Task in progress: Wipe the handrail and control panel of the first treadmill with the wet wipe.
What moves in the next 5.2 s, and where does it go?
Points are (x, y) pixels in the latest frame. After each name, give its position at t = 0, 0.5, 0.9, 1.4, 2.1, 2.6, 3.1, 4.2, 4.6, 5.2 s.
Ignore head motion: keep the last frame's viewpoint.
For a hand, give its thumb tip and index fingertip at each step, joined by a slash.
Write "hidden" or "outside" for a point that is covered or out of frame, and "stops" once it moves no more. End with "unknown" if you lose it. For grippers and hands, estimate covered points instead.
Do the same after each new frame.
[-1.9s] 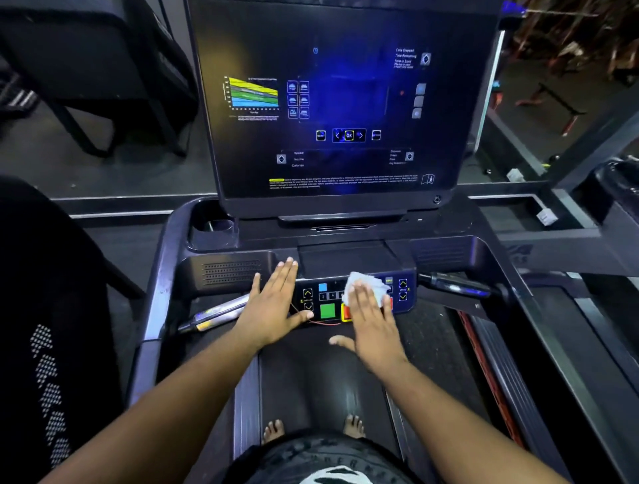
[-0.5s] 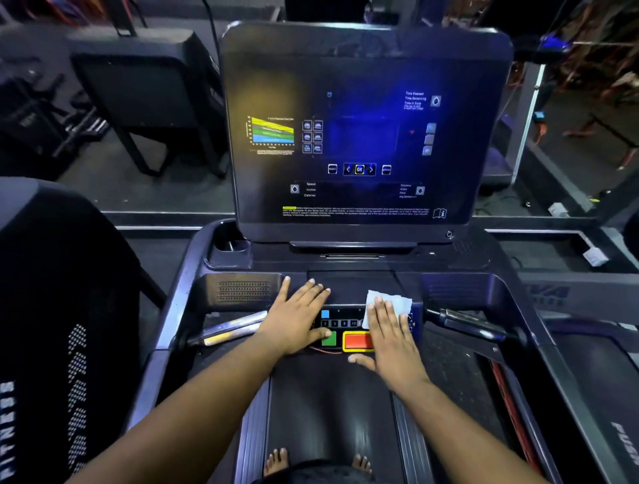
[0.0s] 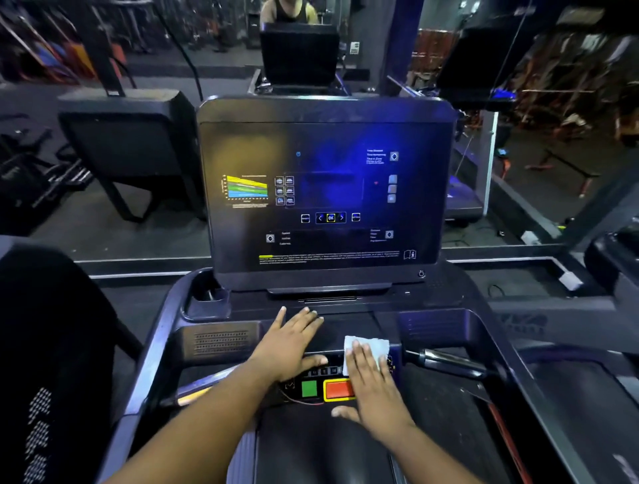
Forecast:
white wet wipe: (365, 354) (384, 369) (371, 345) (301, 336) (273, 324) (283, 336) (326, 338) (363, 341) (304, 327) (283, 228)
left hand: (326, 357)/(321, 313) (324, 379)/(321, 330) (301, 375)/(296, 327) (273, 379)/(268, 331) (262, 370)/(257, 322) (270, 371)/(271, 324) (280, 371)/(280, 323) (299, 368)/(290, 323) (294, 348)/(289, 316) (259, 235)/(256, 218)
right hand: (331, 413)/(355, 362) (345, 427)/(371, 380) (332, 391)/(355, 352) (276, 374)/(287, 329) (244, 350)/(261, 318) (259, 375)/(270, 329) (296, 375)/(314, 332) (341, 364)/(347, 332) (306, 320)/(300, 318) (286, 218)/(285, 221)

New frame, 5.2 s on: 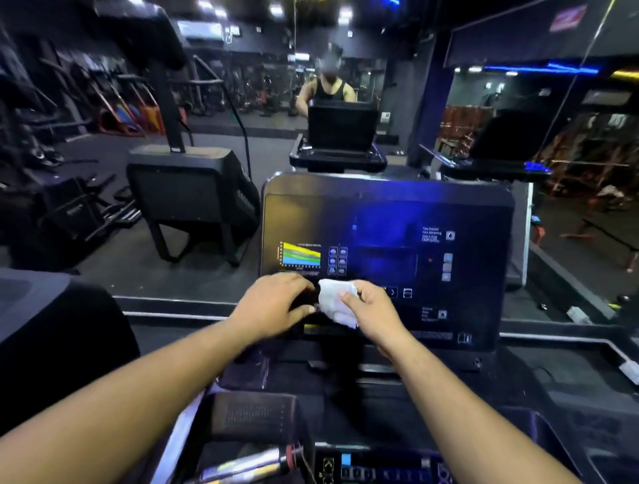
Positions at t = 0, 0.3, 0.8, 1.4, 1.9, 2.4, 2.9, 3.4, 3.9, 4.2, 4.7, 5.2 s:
white wet wipe: (337, 302) (352, 214) (382, 190) (407, 171) (408, 187) (435, 189) (474, 189) (457, 199) (437, 197) (421, 191) (352, 201) (287, 209)
left hand: (314, 308)/(311, 289) (330, 241)/(328, 207) (352, 227)/(342, 183) (361, 227)/(360, 180) (362, 228)/(361, 181) (374, 231)/(384, 185) (389, 227)/(396, 179) (390, 227)/(397, 180) (386, 229)/(389, 182) (361, 234)/(351, 188) (294, 246)/(283, 201) (266, 266)/(257, 215)
right hand: (342, 293)/(340, 295) (358, 212)/(350, 203) (402, 194)/(396, 166) (423, 178)/(417, 149) (380, 213)/(396, 181) (407, 215)/(423, 183) (427, 217)/(461, 181) (421, 238)/(443, 196) (410, 235)/(431, 194) (378, 233)/(409, 191) (313, 253)/(344, 206) (269, 266)/(278, 212)

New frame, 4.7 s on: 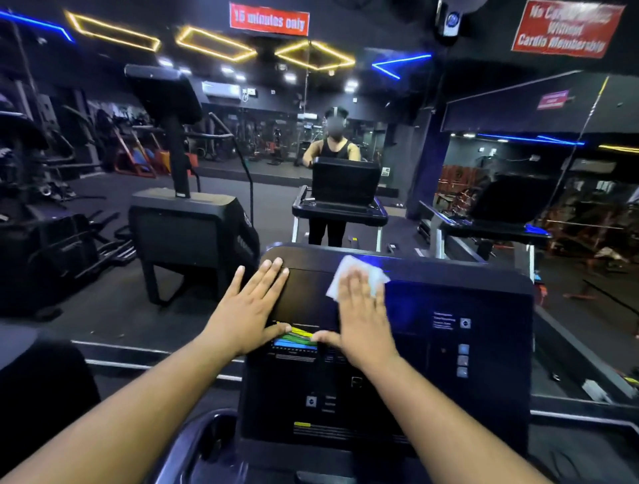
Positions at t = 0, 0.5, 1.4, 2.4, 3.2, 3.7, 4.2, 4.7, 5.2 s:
white wet wipe: (356, 277) (284, 281) (270, 323) (287, 329) (347, 353) (270, 371) (283, 395) (322, 413) (318, 372)
left hand: (289, 326)/(281, 272) (255, 346)/(251, 286) (248, 358)/(243, 288) (253, 366)/(258, 291) (244, 383)/(251, 320) (235, 386)/(244, 326) (239, 412)/(247, 345) (248, 414)/(258, 350) (266, 410)/(269, 345)
right hand: (311, 336)/(347, 281) (258, 348)/(274, 283) (244, 398)/(264, 321) (258, 403)/(281, 329) (300, 410)/(339, 352) (238, 449)/(264, 372) (243, 478)/(274, 397) outside/(311, 416) (280, 443)/(309, 368)

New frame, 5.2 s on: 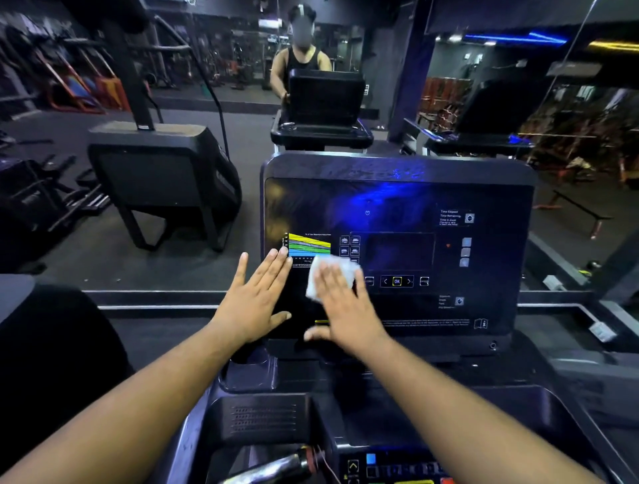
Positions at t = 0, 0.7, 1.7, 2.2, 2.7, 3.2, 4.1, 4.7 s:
white wet wipe: (332, 276) (361, 275) (416, 228) (464, 193) (473, 280) (500, 316) (514, 231) (517, 202)
left hand: (287, 313)/(283, 256) (314, 308)/(312, 251) (347, 305)/(349, 246) (365, 293)/(367, 237) (382, 303)/(386, 256) (390, 313)/(403, 265) (417, 298)/(422, 244) (426, 285)/(425, 230)
right hand: (305, 337)/(322, 274) (345, 322)/(356, 265) (388, 275)/(412, 221) (418, 230)/(458, 184) (433, 312)/(465, 275) (457, 342)/(491, 312) (472, 256)/(514, 226) (468, 232)/(512, 194)

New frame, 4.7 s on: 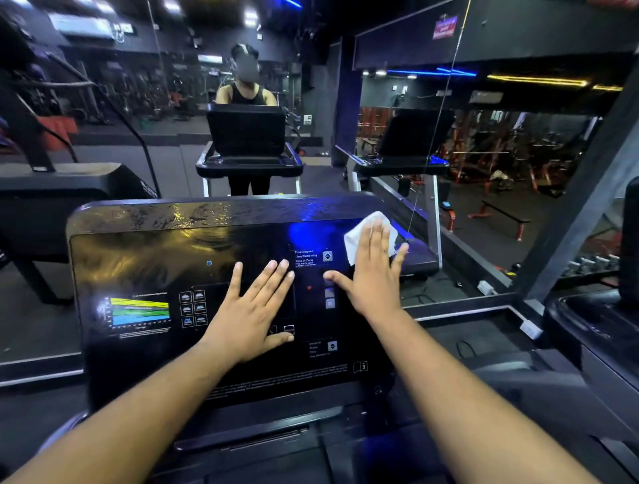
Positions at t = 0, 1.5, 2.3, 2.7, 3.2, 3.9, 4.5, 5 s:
white wet wipe: (369, 237) (323, 362) (249, 319) (236, 432) (230, 442) outside outside outside
left hand: (290, 336)/(284, 273) (251, 396)/(254, 334) (171, 436)/(167, 359) outside/(184, 409) outside/(205, 433) outside outside outside/(207, 479)
right hand: (323, 273)/(370, 227) (302, 418)/(321, 350) (211, 391)/(242, 313) outside/(225, 441) (236, 464)/(227, 439) outside outside outside/(267, 468)

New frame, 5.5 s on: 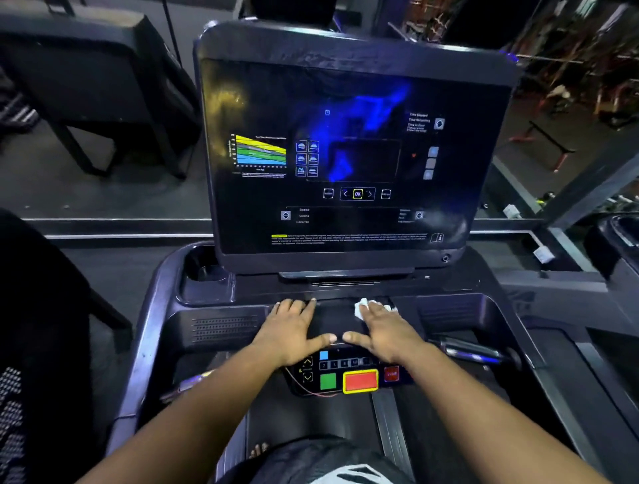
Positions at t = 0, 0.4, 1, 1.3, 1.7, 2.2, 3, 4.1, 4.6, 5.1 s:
white wet wipe: (372, 309) (364, 310) (386, 309) (398, 311) (379, 334) (433, 331) (489, 346) (449, 345) (471, 351) (487, 353)
left hand: (336, 336)/(311, 296) (327, 333)/(324, 299) (323, 327)/(324, 301) (323, 328)/(326, 302) (336, 332)/(337, 308) (437, 323)/(444, 291) (448, 345)/(433, 307) (443, 354)/(432, 302) (437, 354)/(433, 300) (438, 352)/(438, 301)
right hand: (342, 334)/(361, 302) (338, 338)/(350, 302) (361, 338)/(375, 299) (369, 335)/(394, 300) (355, 377)/(373, 334) (444, 349)/(431, 325) (460, 356)/(478, 336) (441, 362)/(438, 336) (448, 368)/(459, 341) (455, 360)/(479, 339)

